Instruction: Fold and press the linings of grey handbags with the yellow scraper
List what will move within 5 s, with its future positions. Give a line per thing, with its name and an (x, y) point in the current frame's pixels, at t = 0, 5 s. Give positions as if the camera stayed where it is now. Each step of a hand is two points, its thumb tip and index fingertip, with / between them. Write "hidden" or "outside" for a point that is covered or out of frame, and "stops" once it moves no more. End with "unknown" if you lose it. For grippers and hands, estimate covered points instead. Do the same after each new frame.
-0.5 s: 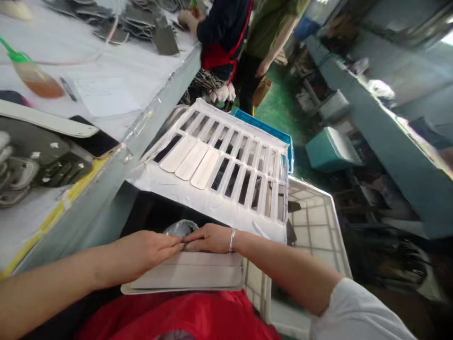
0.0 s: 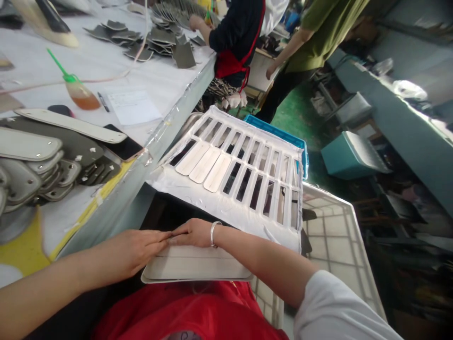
left hand: (154, 251)/(174, 247) (132, 275)/(141, 241)
right hand: (171, 244)/(167, 241) (153, 262)/(150, 263)

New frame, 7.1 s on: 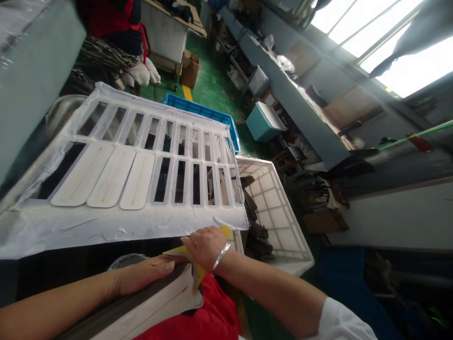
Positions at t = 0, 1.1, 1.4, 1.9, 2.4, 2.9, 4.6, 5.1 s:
grey handbag with white lining: (138, 310) (147, 320) (143, 322) (136, 330) outside outside outside outside
yellow scraper: (198, 253) (205, 254) (202, 254) (195, 258) (230, 243) (265, 315) (228, 308) (213, 324)
left hand: (179, 264)/(195, 261) (181, 268)/(195, 270) (183, 272)/(190, 276) (178, 281)/(181, 278) (193, 277)/(196, 270) (202, 293)/(202, 280) (176, 315)/(199, 271) (167, 315)/(192, 275)
right hand: (182, 239)/(193, 248) (176, 261)/(189, 257) (172, 263)/(186, 258) (162, 270)/(175, 264) (211, 224)/(210, 226) (239, 290)/(242, 288) (210, 310)/(211, 296) (193, 308)/(200, 291)

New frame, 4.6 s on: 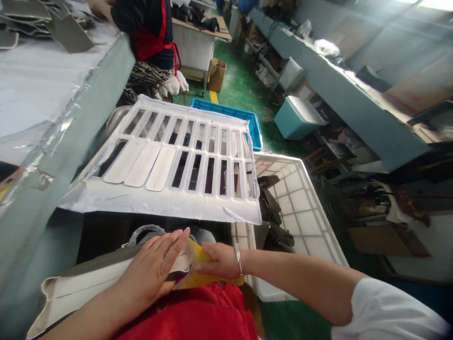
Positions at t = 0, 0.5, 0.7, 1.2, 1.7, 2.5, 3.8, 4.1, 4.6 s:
grey handbag with white lining: (110, 280) (102, 282) (107, 287) (104, 294) (104, 285) (110, 284) (121, 262) (132, 258) (127, 255)
yellow scraper: (207, 265) (195, 271) (202, 262) (221, 240) (200, 225) (104, 249) (59, 246) (67, 241) (88, 237)
left hand: (169, 268)/(189, 233) (163, 266)/(181, 233) (170, 273)/(182, 236) (172, 289)/(182, 249) (175, 272)/(185, 244) outside/(52, 266) (42, 274)/(87, 258) (74, 272)/(93, 259) (84, 266)/(100, 250)
right hand: (197, 271)/(201, 262) (183, 266)/(194, 258) unknown

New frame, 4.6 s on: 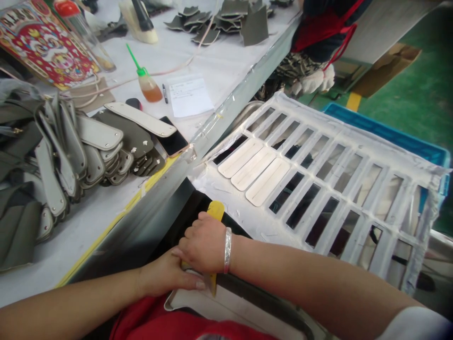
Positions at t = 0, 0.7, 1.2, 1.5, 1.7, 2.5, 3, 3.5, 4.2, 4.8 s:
grey handbag with white lining: (237, 310) (225, 326) outside outside outside outside outside outside outside (222, 334)
yellow scraper: (207, 246) (236, 289) (214, 273) (224, 265) (253, 267) (217, 308) outside outside outside outside
left hand: (203, 287)/(210, 266) (173, 240)/(201, 253) (177, 280)/(197, 268) (204, 303)/(215, 275) (214, 290)/(219, 275) (156, 282)/(182, 265) (141, 285)/(180, 260) (151, 273)/(189, 268) (143, 265)/(185, 264) (162, 271)/(190, 259)
right hand: (177, 259)/(189, 251) (207, 267)/(221, 269) (179, 259)/(199, 258) (189, 266)/(205, 261) (200, 263)/(214, 259) (179, 283)/(195, 278) (226, 336)/outside outside (142, 337)/(142, 336) (148, 339)/outside

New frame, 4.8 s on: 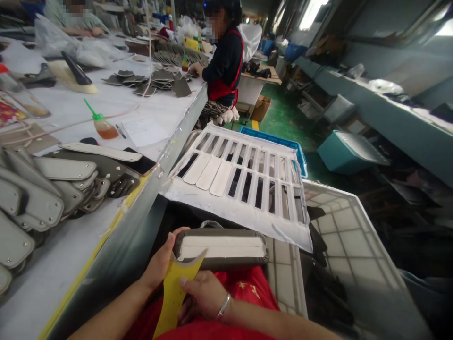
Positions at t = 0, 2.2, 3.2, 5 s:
grey handbag with white lining: (221, 250) (223, 250) (215, 260) (219, 263)
yellow scraper: (173, 293) (186, 276) (258, 278) (186, 242)
left hand: (173, 233)/(187, 228) (202, 229)/(201, 231) (172, 263)/(177, 237) unknown
right hand: (177, 278)/(172, 291) (190, 276)/(180, 280) (258, 261)/(248, 267) (179, 240)/(175, 233)

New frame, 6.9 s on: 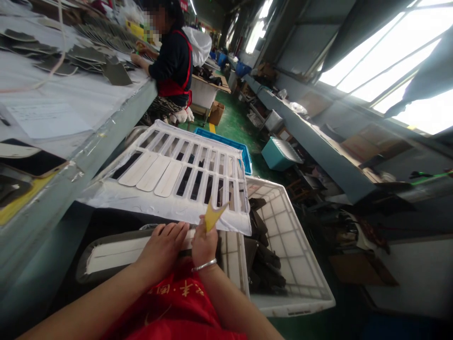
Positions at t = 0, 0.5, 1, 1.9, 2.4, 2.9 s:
grey handbag with white lining: (134, 253) (135, 255) (136, 254) (135, 257) (147, 250) (140, 254)
yellow scraper: (209, 223) (221, 228) (211, 230) (208, 208) (212, 203) (211, 209)
left hand: (184, 250)/(189, 226) (185, 260)/(187, 230) (190, 249)/(187, 227) (192, 251)/(191, 226) stops
right hand: (202, 218)/(200, 219) (216, 219)/(213, 219) (211, 218)/(207, 217) (203, 198)/(198, 201) (196, 200)/(197, 200) (204, 198)/(205, 204)

